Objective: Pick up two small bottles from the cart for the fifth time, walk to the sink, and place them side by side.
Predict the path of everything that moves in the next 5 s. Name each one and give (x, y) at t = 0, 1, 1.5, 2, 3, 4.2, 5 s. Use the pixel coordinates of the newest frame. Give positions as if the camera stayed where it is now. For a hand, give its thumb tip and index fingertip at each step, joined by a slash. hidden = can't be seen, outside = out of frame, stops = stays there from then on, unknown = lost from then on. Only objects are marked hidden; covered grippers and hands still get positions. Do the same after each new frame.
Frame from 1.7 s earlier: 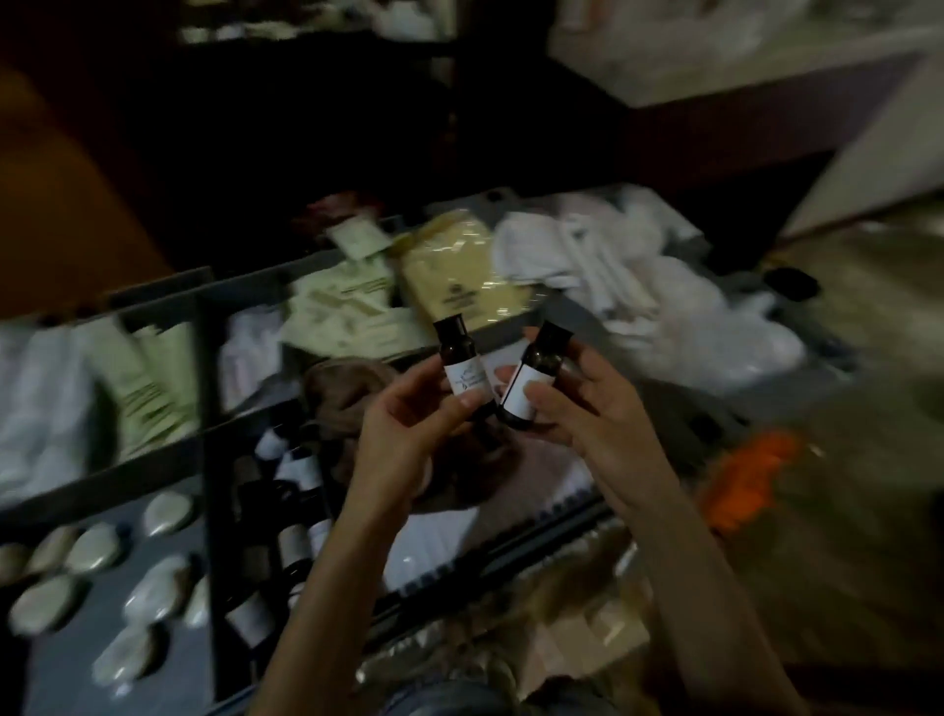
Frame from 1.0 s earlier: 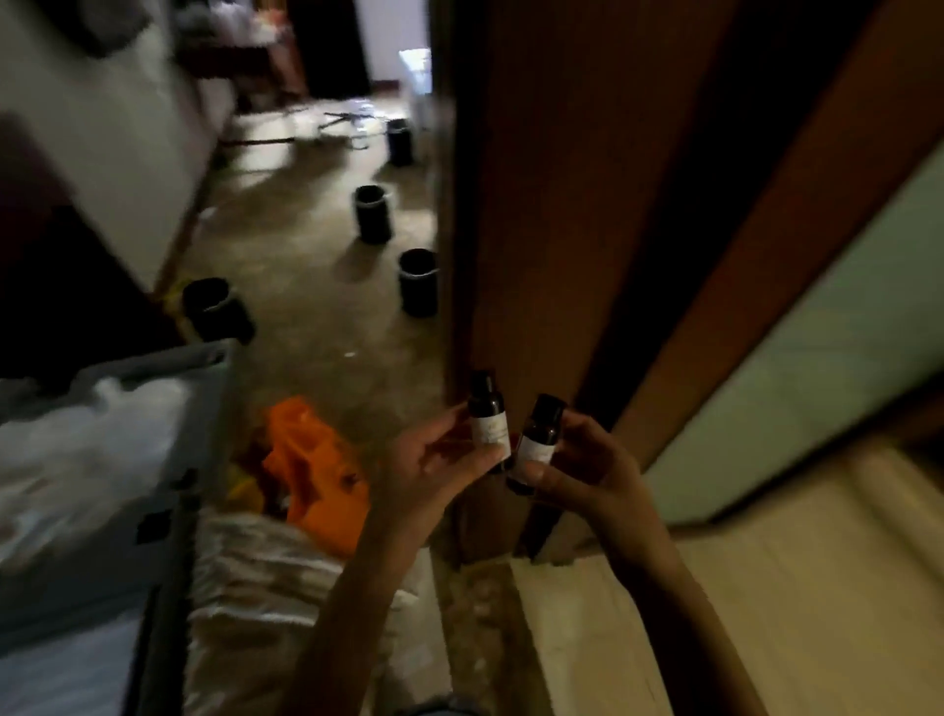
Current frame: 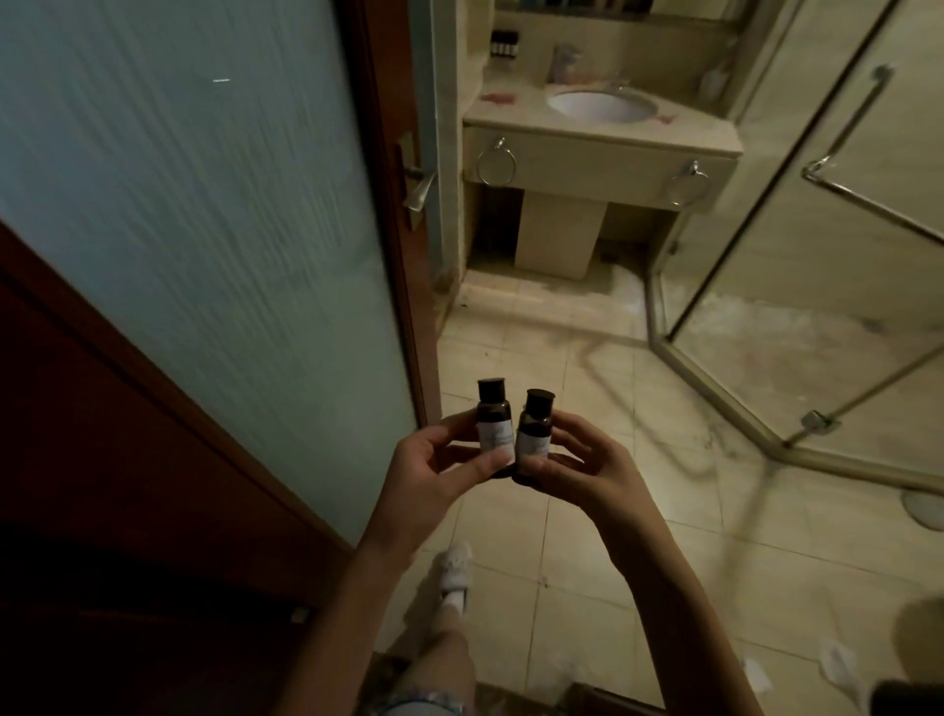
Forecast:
small dark bottle with white label: (496, 428) (506, 169) (528, 118) (545, 67) (505, 22) (503, 38) (496, 48)
small dark bottle with white label: (534, 437) (546, 175) (545, 125) (559, 72) (513, 17) (511, 30) (504, 48)
left hand: (504, 458)/(494, 416) (511, 176)/(508, 172) (535, 126)/(530, 116) (550, 69)/(545, 67) (506, 28)/(505, 13) (504, 44)/(502, 38) (498, 57)/(494, 48)
right hand: (523, 466)/(529, 412) (539, 190)/(550, 174) (542, 141)/(545, 125) (557, 82)/(557, 74) (512, 26)/(512, 22) (509, 40)/(509, 33) (502, 58)/(503, 52)

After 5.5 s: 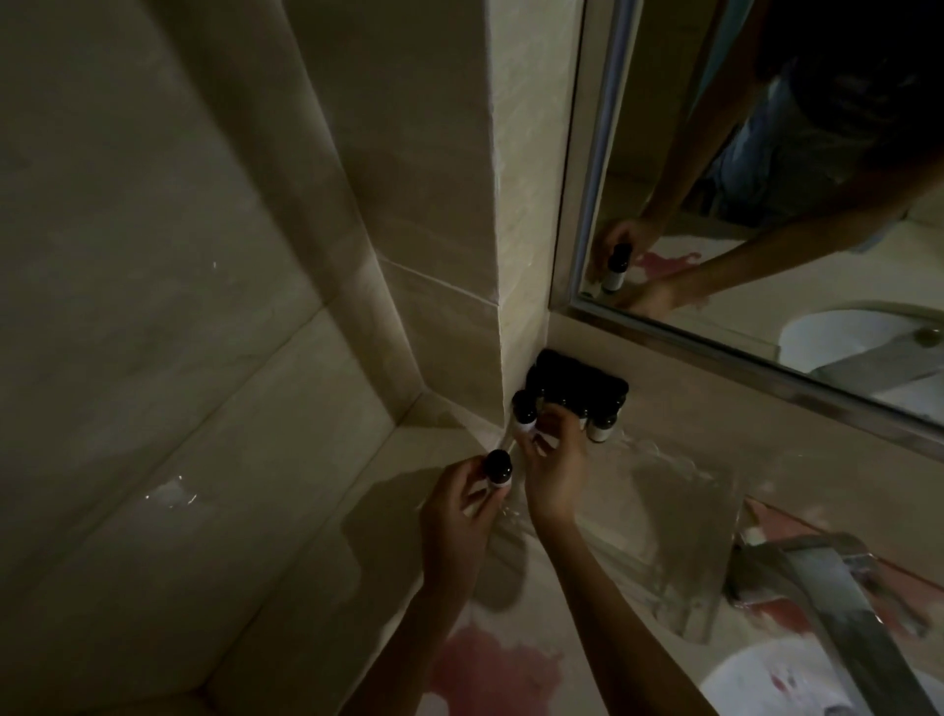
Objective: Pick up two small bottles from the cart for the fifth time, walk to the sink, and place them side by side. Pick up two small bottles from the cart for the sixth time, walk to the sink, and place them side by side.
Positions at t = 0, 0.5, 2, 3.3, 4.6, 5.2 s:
small dark bottle with white label: (497, 472) (492, 487) (550, 417) (544, 466) hidden hidden
left hand: (507, 488)/(490, 460) (501, 504)/(486, 476) (527, 517)/(519, 478) (444, 669)/(429, 635) unknown
right hand: (520, 426)/(537, 408) (525, 424)/(532, 428) (548, 428)/(564, 429) (520, 576)/(530, 527) unknown

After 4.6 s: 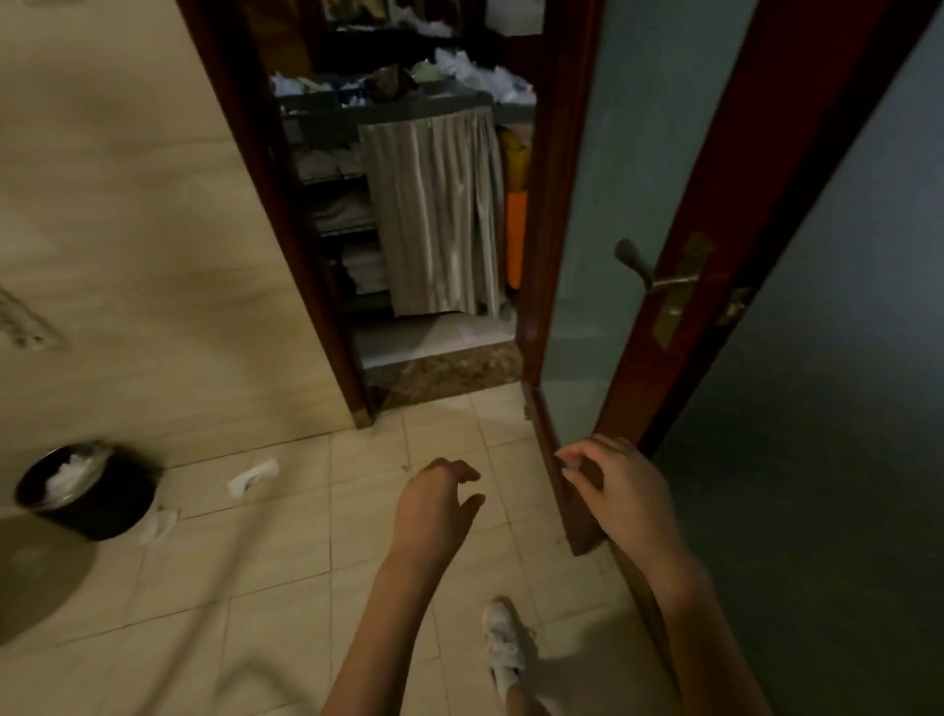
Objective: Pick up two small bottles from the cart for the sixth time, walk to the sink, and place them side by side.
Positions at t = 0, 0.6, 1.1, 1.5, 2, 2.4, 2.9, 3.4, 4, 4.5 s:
left hand: (485, 485)/(481, 461) (458, 329)/(451, 312) (407, 274)/(403, 270) (374, 198)/(370, 190) (381, 171)/(380, 167) (390, 120)/(387, 115) (351, 104)/(349, 95) (332, 102)/(331, 96) (337, 93)/(333, 89) (325, 85)/(326, 83)
right hand: (564, 472)/(553, 456) (499, 306)/(491, 293) (441, 260)/(436, 253) (394, 186)/(396, 183) (391, 151)/(393, 153) (395, 109)/(395, 110) (369, 99)/(367, 99) (341, 104)/(341, 105) (345, 74)/(342, 80) (330, 81)/(332, 89)

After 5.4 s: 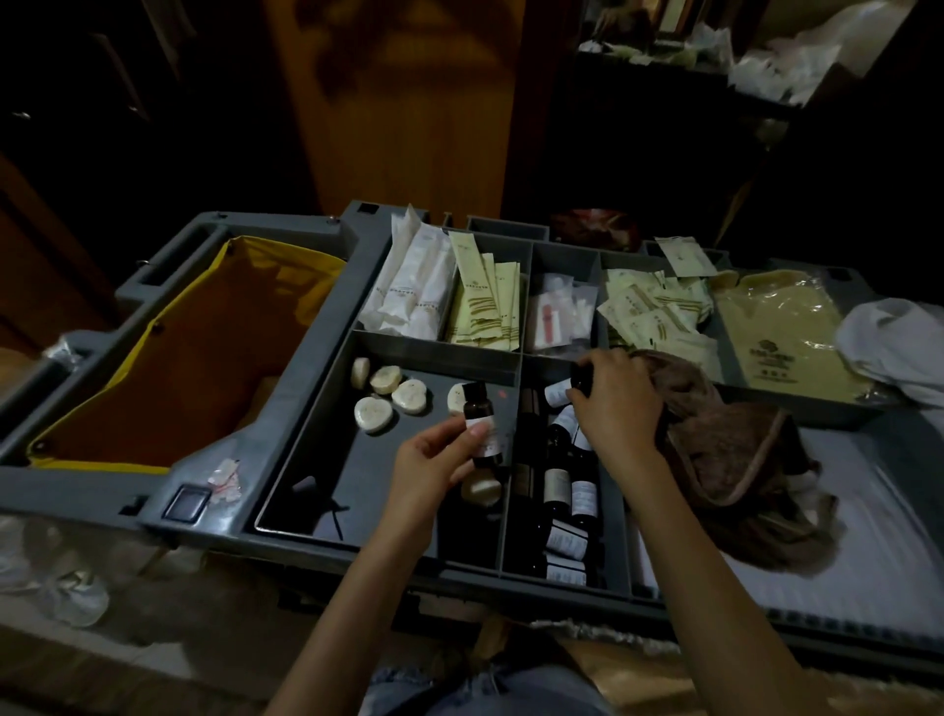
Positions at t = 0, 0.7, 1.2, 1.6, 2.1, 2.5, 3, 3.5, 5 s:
small dark bottle with white label: (481, 424) (477, 430) (480, 430) (479, 430) (478, 431) (481, 431) (491, 430) outside hidden
small dark bottle with white label: (563, 391) (563, 391) (556, 400) (551, 405) (538, 384) (534, 419) (537, 438) outside hidden
left hand: (483, 426)/(488, 420) (481, 431)/(488, 424) (484, 432)/(491, 426) (483, 432)/(490, 428) (482, 432)/(489, 427) (487, 433)/(494, 425) (492, 434)/(502, 430) outside unknown
right hand: (572, 385)/(587, 364) (573, 397)/(612, 379) (553, 391)/(559, 364) (540, 412)/(545, 381) (532, 390)/(544, 369) (532, 423)/(534, 414) (541, 443)/(527, 433) outside unknown

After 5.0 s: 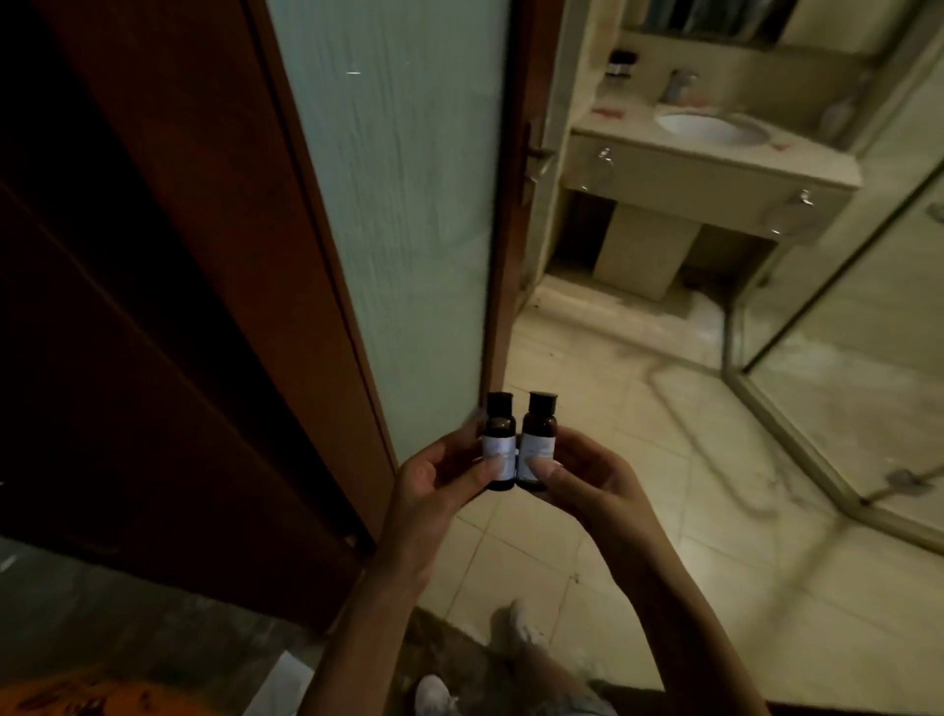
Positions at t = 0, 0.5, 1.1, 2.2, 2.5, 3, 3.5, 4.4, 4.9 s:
small dark bottle with white label: (499, 441) (597, 311) (752, 292) (616, 160) (630, 164) (678, 125) (679, 108) (633, 61) (632, 40)
small dark bottle with white label: (538, 441) (641, 309) (792, 292) (632, 160) (645, 158) (690, 125) (693, 104) (642, 59) (639, 42)
left hand: (500, 469)/(495, 431) (596, 335)/(589, 291) (752, 305)/(747, 278) (619, 165)/(614, 157) (630, 168)/(628, 160) (682, 128)/(676, 122) (683, 109)/(676, 107) (636, 60)/(631, 61) (634, 40)/(633, 39)
right hand: (537, 464)/(523, 427) (637, 337)/(624, 297) (780, 309)/(775, 288) (628, 171)/(625, 165) (641, 169)/(638, 164) (685, 134)/(682, 131) (689, 113)/(684, 110) (638, 66)/(636, 66) (636, 47)/(634, 49)

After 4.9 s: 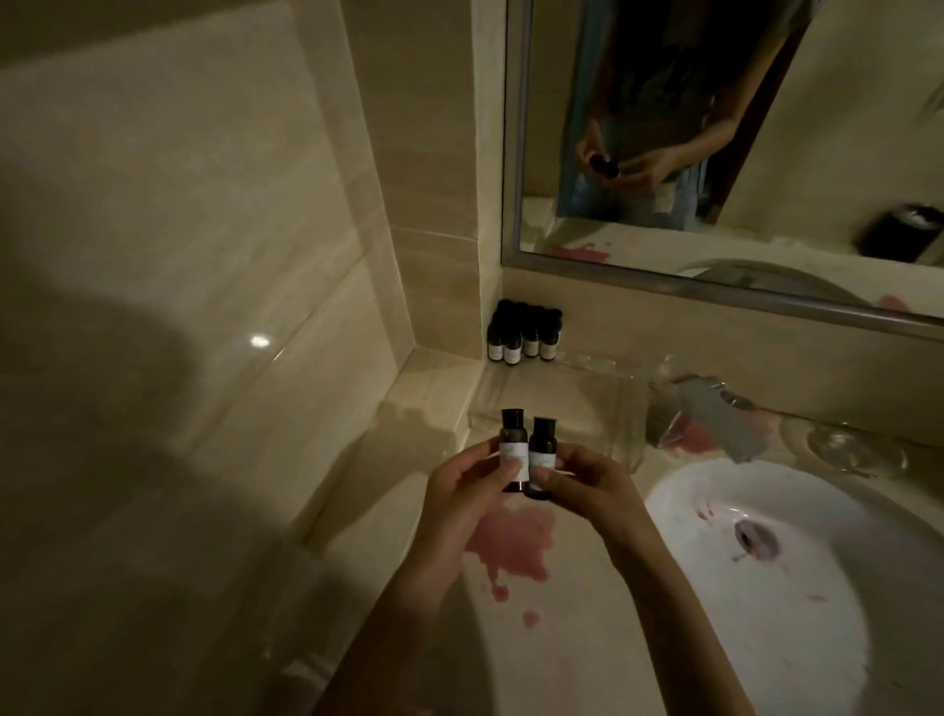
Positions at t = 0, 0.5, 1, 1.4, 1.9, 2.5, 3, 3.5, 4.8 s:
small dark bottle with white label: (513, 452) (497, 394) (513, 376) (510, 388) (505, 388) (517, 403) (540, 363) (544, 351) (545, 353)
small dark bottle with white label: (541, 459) (530, 399) (538, 359) (529, 353) stops
left hand: (520, 463)/(516, 439) (502, 412)/(499, 395) (515, 395)/(512, 377) (514, 409)/(509, 390) (510, 408)/(506, 389) (521, 422)/(516, 401) (509, 427)/(502, 408) (507, 432)/(502, 412) (540, 447)/(541, 429)
right hand: (534, 472)/(531, 453) (525, 407)/(524, 393) (531, 367)/(538, 355) (525, 357)/(539, 348) (532, 359)/(542, 354) (525, 407)/(517, 404) (537, 374)/(545, 364) (544, 358)/(563, 338) (587, 405)/(588, 392)

